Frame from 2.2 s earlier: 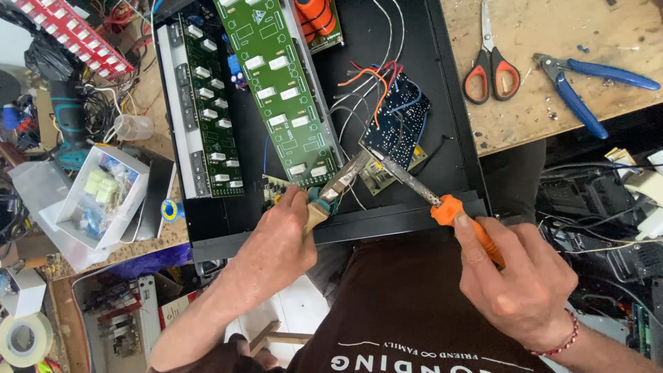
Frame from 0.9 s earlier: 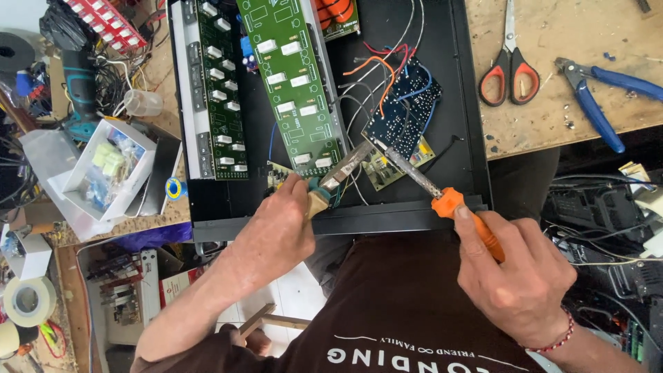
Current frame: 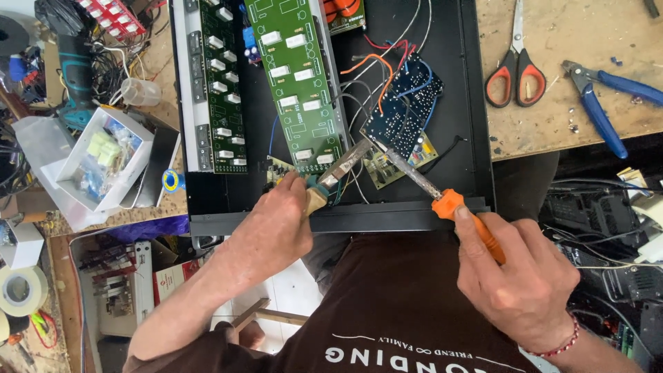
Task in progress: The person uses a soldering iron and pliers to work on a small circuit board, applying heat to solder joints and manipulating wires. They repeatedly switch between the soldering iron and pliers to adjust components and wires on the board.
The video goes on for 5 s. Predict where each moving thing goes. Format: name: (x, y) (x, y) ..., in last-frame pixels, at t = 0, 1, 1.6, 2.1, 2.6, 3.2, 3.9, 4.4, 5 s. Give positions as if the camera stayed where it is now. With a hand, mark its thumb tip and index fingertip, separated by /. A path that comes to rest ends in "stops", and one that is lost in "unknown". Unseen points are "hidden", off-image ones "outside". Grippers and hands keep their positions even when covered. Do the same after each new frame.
orange-handled soldering iron: (444, 201) (438, 198) (434, 198) (430, 196) (425, 191) (438, 188) (489, 193) (509, 200) (518, 197)
teal and tan pliers: (322, 189) (320, 192) (318, 192) (315, 193) (308, 186) (287, 173) (346, 187) (351, 187) (356, 190)
blue circuit board with wires: (404, 107) (399, 109) (397, 108) (393, 109) (397, 115) (398, 108) (429, 111) (430, 113) (436, 112)
left hand: (289, 221)/(301, 216) (290, 222)/(300, 227) (290, 227)/(302, 227) (285, 228)/(294, 233) (278, 227)/(305, 218) (274, 182)/(276, 189) (325, 226)/(328, 229) (332, 218)/(331, 219) (327, 215)/(341, 210)
right hand: (479, 220)/(456, 211) (467, 217)/(448, 207) (466, 215)/(442, 205) (462, 213)/(441, 204) (462, 213)/(435, 198) (461, 207)/(451, 195) (512, 220)/(512, 201) (539, 229)/(535, 209) (555, 226)/(546, 207)

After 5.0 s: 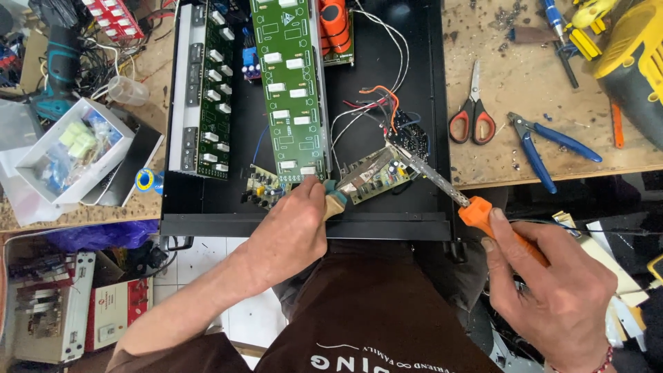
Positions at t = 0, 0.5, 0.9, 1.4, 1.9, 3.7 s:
orange-handled soldering iron: (471, 208) (498, 214) (511, 200) (519, 202) (516, 199) hidden
teal and tan pliers: (335, 197) (315, 225) (310, 176) (324, 144) (329, 154) (232, 208)
blue circuit board with wires: (408, 138) (398, 155) stops
tiny metal clip: hidden hidden (364, 128) (378, 122) stops
left hand: (306, 218)/(319, 214) (279, 249)/(293, 248) (303, 208)/(301, 217) (320, 159)/(319, 170) (329, 165)/(334, 173) (237, 230)/(251, 226)
right hand: (499, 235)/(492, 215) (515, 246)/(526, 221) (520, 229)/(537, 211) (523, 232)/(544, 213) (521, 230)/(543, 210) (554, 125)/(528, 108)

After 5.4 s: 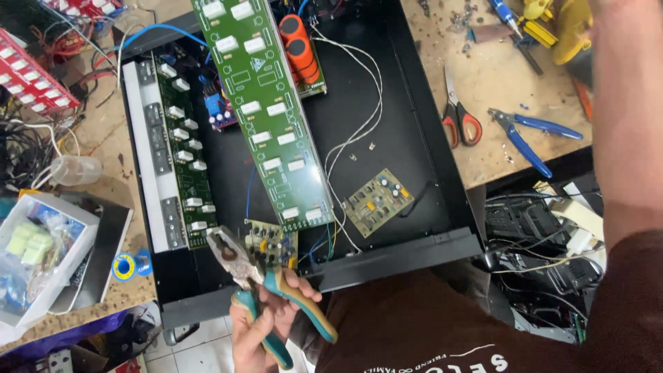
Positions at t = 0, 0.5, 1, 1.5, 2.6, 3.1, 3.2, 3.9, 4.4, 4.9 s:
teal and tan pliers: (261, 288) (265, 289) (265, 284) (361, 302) (513, 286) (501, 286) (501, 288) (496, 283) (481, 286) (470, 288)
tiny metal clip: (372, 146) (372, 146) (372, 146) (372, 146) hidden hidden hidden hidden (474, 232) (439, 222)
left hand: (270, 304)/(280, 292) (274, 309)/(287, 283) (275, 307)/(294, 279) (375, 329)/(386, 323) (358, 147)/(368, 152) (375, 151)/(384, 137) (370, 148)/(379, 146) (478, 200)/(485, 176) (479, 241)/(470, 219) (446, 252)/(452, 225)

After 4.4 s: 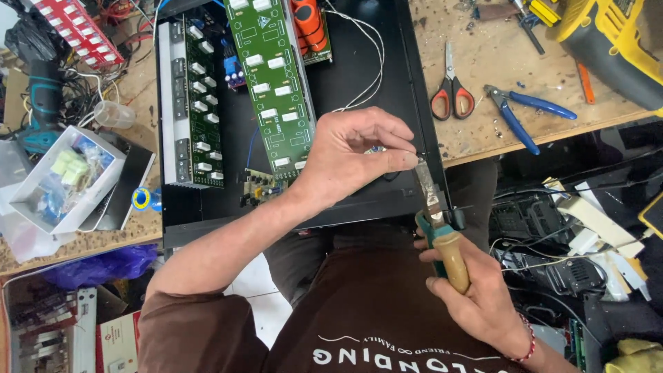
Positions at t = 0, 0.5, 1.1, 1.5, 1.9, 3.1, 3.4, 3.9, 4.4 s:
teal and tan pliers: (438, 228) (429, 230) (412, 237) (414, 247) (404, 254) (402, 254) (397, 251) (399, 253) (405, 259)
tiny metal clip: (420, 159) (400, 160) (375, 171) (364, 206) (353, 213) (363, 199) (355, 203) (359, 202) (348, 199)
left hand: (416, 159)/(411, 139) (387, 167)/(395, 144) (363, 169)/(367, 174) (344, 201)/(330, 214) (321, 205)/(303, 198) (345, 195)/(335, 205) (345, 194)/(335, 204) stops
right hand: (429, 282)/(423, 262) (421, 276)/(417, 269) (412, 286)/(401, 267) (420, 292)/(407, 267) (413, 299)/(399, 279) (407, 276)/(400, 277) (401, 278)/(387, 266) (408, 279)/(395, 270) (417, 275)/(406, 265)

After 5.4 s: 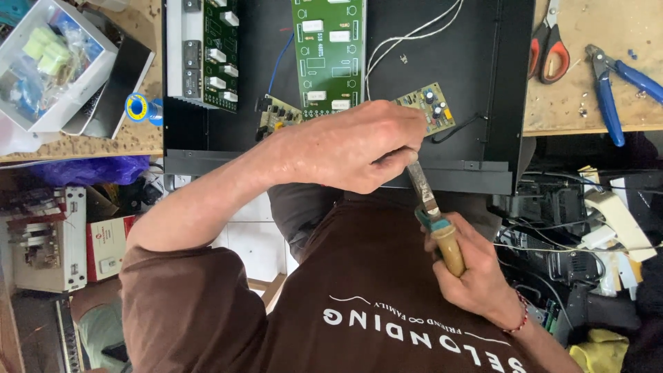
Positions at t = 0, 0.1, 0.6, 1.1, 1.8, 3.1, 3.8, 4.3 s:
teal and tan pliers: (436, 222) (436, 222) (449, 223) (439, 222) (593, 219) (581, 32) stops
tiny metal clip: (413, 162) (415, 161) (417, 159) (415, 161) hidden (457, 101) hidden hidden
left hand: (406, 149)/(392, 161) (406, 150)/(394, 162) (412, 145)/(394, 157) (413, 150)/(396, 161) (384, 106)/(377, 124) (456, 101)/(445, 123) (420, 105)/(420, 93) (288, 93)/(273, 84)
right hand: (440, 255)/(432, 251) (442, 251)/(436, 256) (444, 261)/(428, 236) (440, 256)/(426, 240) (539, 239)/(534, 226) (451, 99)/(461, 87) (535, 79)/(525, 85) (529, 134)/(513, 142)

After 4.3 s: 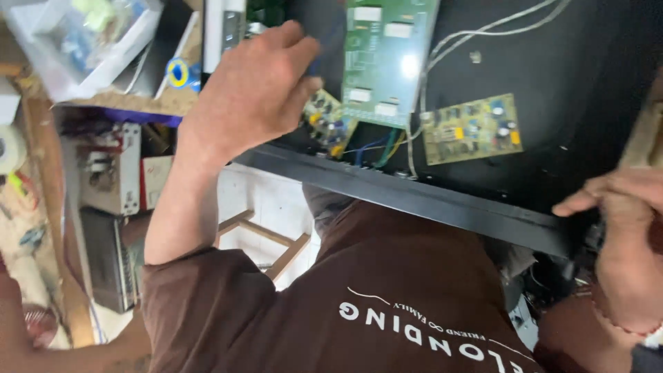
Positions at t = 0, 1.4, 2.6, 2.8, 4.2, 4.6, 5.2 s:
small beige circuit board with transistors: (326, 122) (305, 103) (508, 164) (505, 180) (500, 221) (500, 240) (506, 245)
tiny metal clip: hidden (606, 175) (608, 275) (609, 297) hidden hidden hidden
left hand: (329, 88)/(314, 76) (280, 88)/(290, 60) (490, 188)/(501, 115) (482, 199)/(477, 140) (480, 230)/(491, 206) (465, 235)/(484, 220) (467, 248)/(488, 218)
right hand: (622, 188)/(596, 190) (611, 189)/(601, 182) (565, 247)/(546, 241) (644, 301)/(625, 291) (541, 228)/(552, 255) (534, 229)/(550, 252) (523, 241)/(531, 273)

